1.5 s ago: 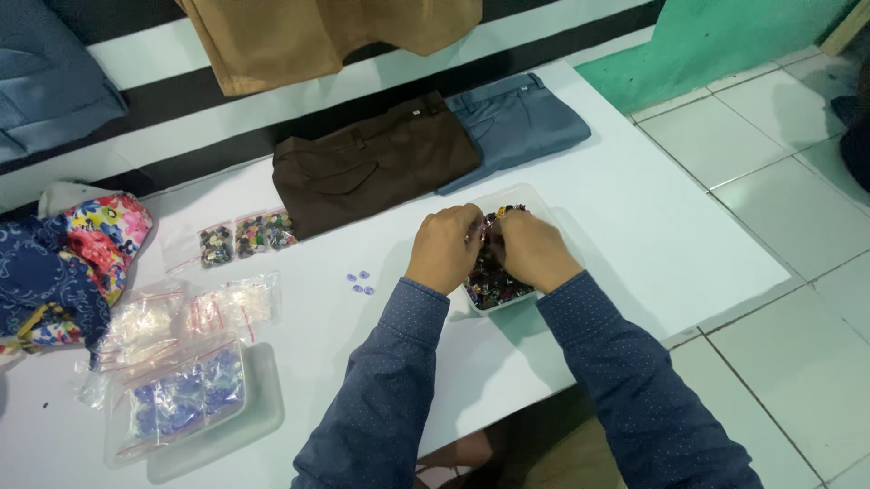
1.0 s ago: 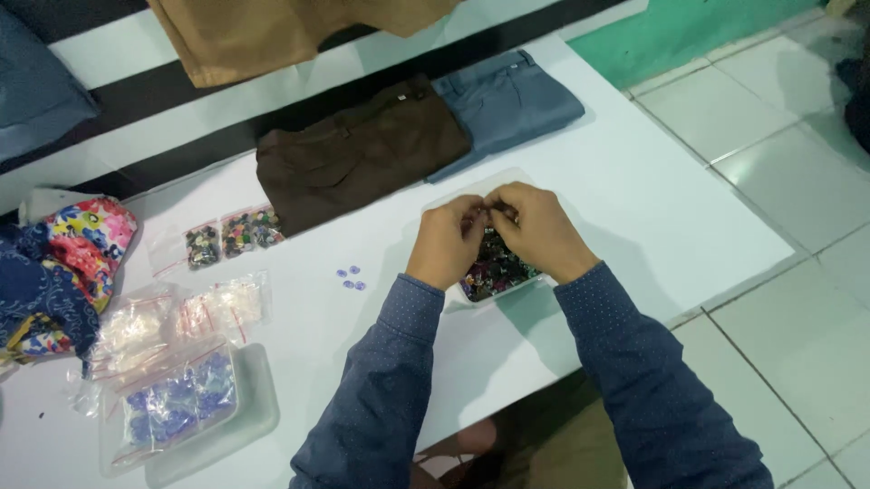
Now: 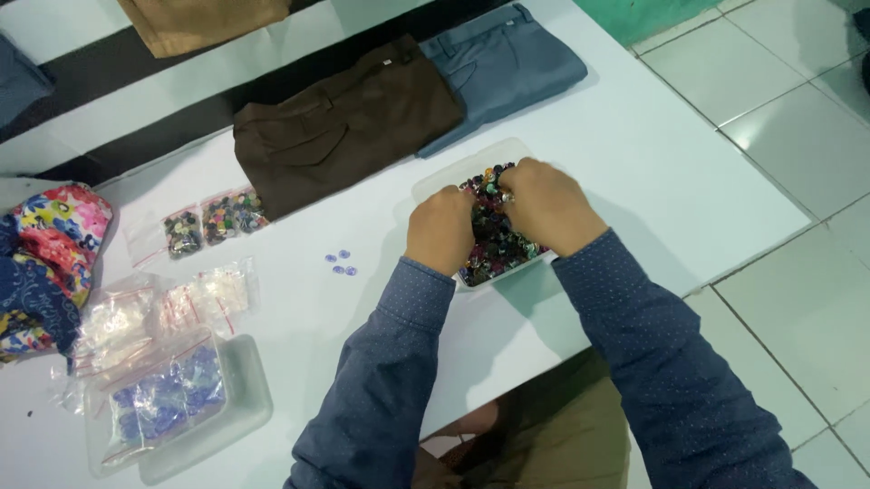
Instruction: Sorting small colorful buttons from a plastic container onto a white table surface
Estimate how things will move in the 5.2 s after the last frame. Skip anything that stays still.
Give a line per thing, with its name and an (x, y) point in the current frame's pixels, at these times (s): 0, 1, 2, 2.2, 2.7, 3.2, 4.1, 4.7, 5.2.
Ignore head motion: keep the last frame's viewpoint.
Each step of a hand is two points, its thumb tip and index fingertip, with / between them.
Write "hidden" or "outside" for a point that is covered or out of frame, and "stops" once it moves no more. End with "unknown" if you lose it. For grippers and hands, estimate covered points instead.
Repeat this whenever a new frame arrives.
left hand: (457, 221)/(466, 212) (466, 213)/(478, 206) (467, 209)/(476, 192) (467, 209)/(477, 189) (468, 206)/(478, 188) (455, 203)/(463, 185) (462, 209)/(469, 194) (372, 280)/(374, 264) (337, 302)/(338, 291)
right hand: (517, 202)/(509, 195) (528, 207)/(518, 206) (507, 222)/(495, 210) (519, 205)/(505, 200) (510, 195)/(493, 190) (495, 194)/(487, 187) (495, 183)/(485, 196) (384, 250)/(380, 247) (341, 291)/(341, 288)

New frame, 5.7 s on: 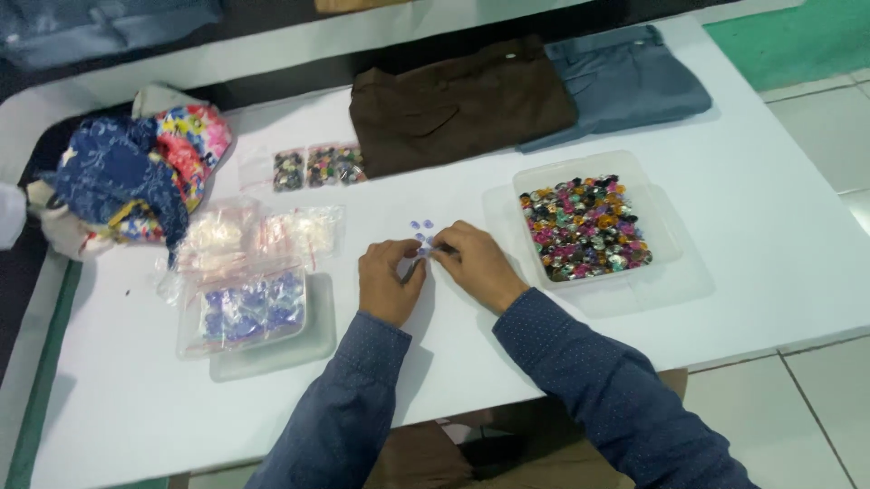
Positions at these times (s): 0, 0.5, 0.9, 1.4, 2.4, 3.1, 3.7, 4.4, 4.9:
left hand: (420, 262)/(420, 248) (444, 250)/(453, 235) (554, 233)/(566, 223) (552, 211)/(568, 211) (572, 217)/(583, 211) (586, 196)/(584, 198) (587, 209)/(586, 215) (585, 197)/(596, 196) (600, 199)/(608, 200)
right hand: (436, 253)/(432, 246) (464, 266)/(455, 254) (609, 251)/(610, 257) (593, 229)/(590, 221) (634, 204)/(627, 199) (636, 220)/(629, 229) (658, 215)/(645, 229) (704, 193)/(692, 162) (699, 197)/(684, 172)

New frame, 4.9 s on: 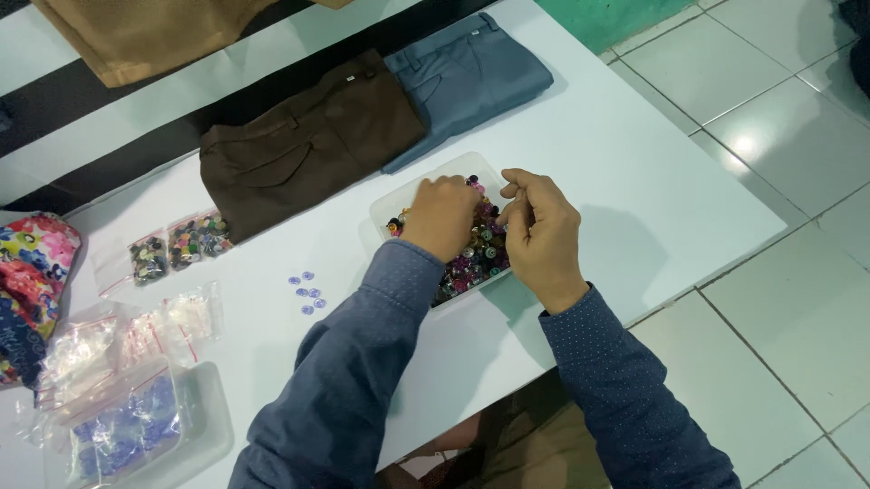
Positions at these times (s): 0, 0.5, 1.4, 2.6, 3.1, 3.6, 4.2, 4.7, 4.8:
left hand: (461, 210)/(471, 207) (448, 201)/(452, 197) (452, 203)/(452, 204) (424, 217)/(435, 208) (420, 237)/(425, 230) (409, 213)/(421, 200) (422, 212)/(432, 202) (430, 217)/(438, 211) (443, 214)/(447, 208)
right hand: (526, 197)/(504, 176) (524, 199)/(502, 183) (522, 200)/(499, 185) (502, 202)/(482, 195) (460, 215)/(445, 210) (448, 200)/(432, 189) (448, 193)/(432, 175) (454, 173)/(443, 164) (459, 170)/(446, 161)

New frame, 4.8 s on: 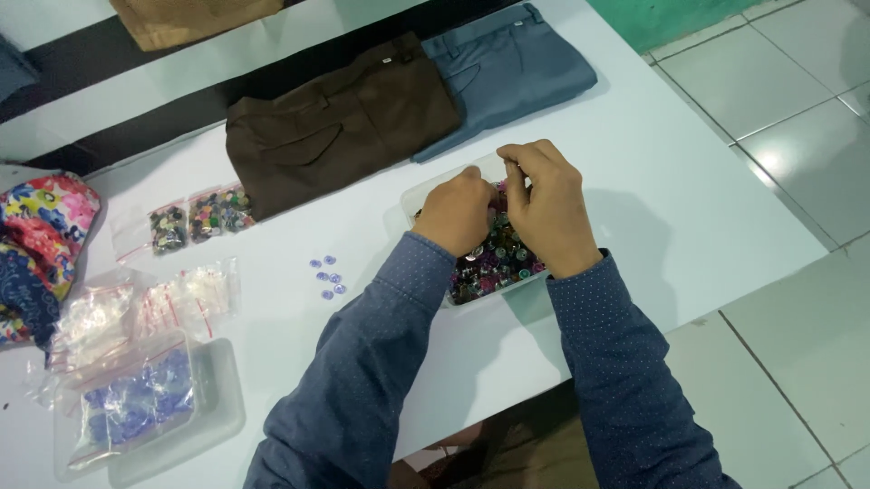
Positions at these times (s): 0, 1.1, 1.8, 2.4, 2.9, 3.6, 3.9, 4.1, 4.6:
purple button: hidden hidden hidden hidden hidden (458, 195) (439, 232) (425, 259) (321, 313)
purple button: hidden hidden hidden hidden hidden hidden hidden (456, 187) (325, 314)
left hand: (481, 206)/(485, 201) (422, 199)/(433, 192) (452, 214)/(450, 206) (442, 210)/(454, 200) (461, 231)/(466, 222) (462, 198)/(471, 184) (456, 203)/(462, 193) (430, 264)/(427, 246) (315, 321)/(314, 316)
right hand: (513, 163)/(499, 152) (489, 209)/(478, 176) (492, 197)/(476, 171) (488, 229)/(480, 194) (512, 222)/(493, 209) (501, 194)/(481, 155) (477, 180)/(472, 172) (456, 184)/(454, 176) (332, 317)/(325, 308)

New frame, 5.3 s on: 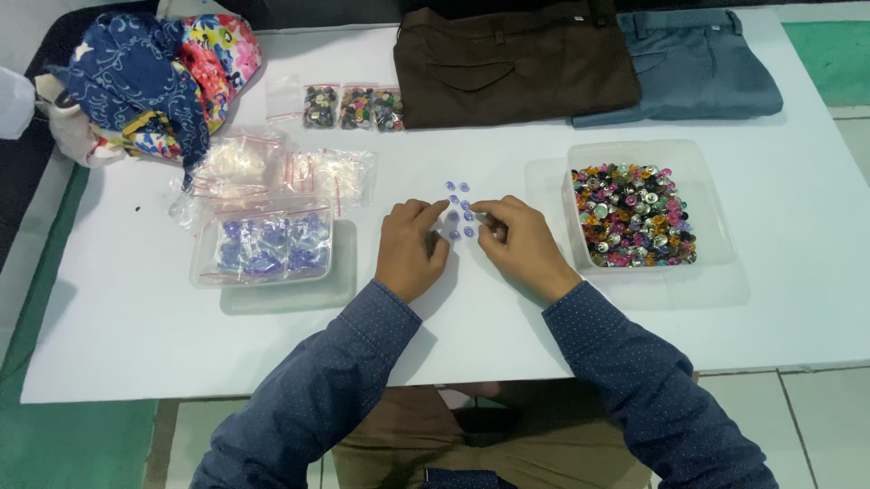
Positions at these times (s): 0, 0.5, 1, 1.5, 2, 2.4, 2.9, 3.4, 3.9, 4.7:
small clear zip bag with red seal: hidden hidden hidden hidden hidden (326, 181) (344, 172) (443, 150) (459, 129) (452, 146)
left hand: (438, 236)/(446, 208) (437, 227)/(448, 197) (391, 234)/(343, 187) (371, 232)/(334, 198) (377, 246)/(375, 235) (383, 248)/(381, 242) (402, 239)/(386, 224) (445, 166)/(443, 161) (444, 142)/(447, 149) (432, 150)/(440, 110)
right hand: (483, 228)/(472, 210) (480, 225)/(466, 203) (397, 203)/(396, 190) (339, 198)/(343, 180) (326, 206)/(326, 181) (327, 202)/(330, 181) (358, 169)/(357, 158) (441, 149)/(451, 130) (471, 139)/(479, 117) (457, 156)/(448, 149)

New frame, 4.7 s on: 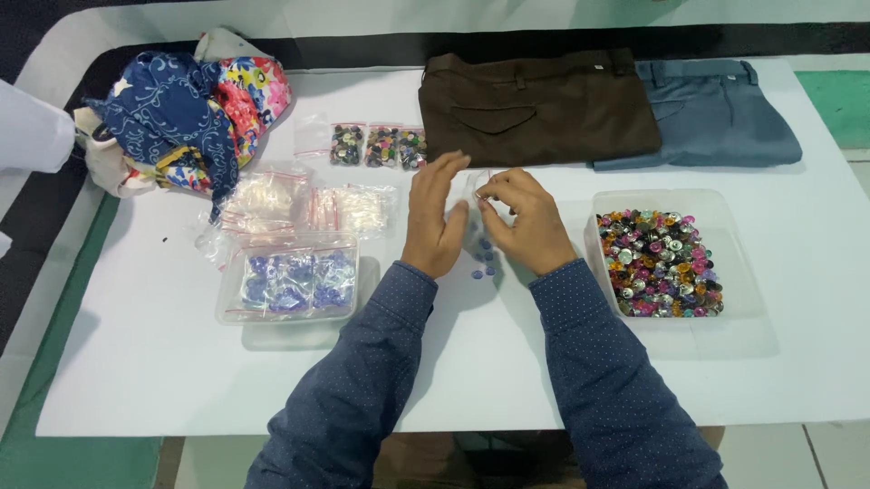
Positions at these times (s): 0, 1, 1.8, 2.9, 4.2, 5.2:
small clear zip bag with red seal: (478, 193) (452, 190) (457, 196) (456, 192) (457, 192) (469, 193)
purple button: (485, 227) (485, 227) (485, 179) hidden hidden hidden
left hand: (460, 199)/(470, 160) (470, 198)/(448, 170) (475, 205)/(453, 176) (476, 203)/(451, 177) (477, 199)/(451, 170) (490, 205)/(461, 171)
right hand: (483, 203)/(474, 196) (504, 207)/(478, 197) (481, 184)/(476, 171) (484, 244)/(477, 232) (483, 255)/(475, 242) (473, 282)/(473, 261)

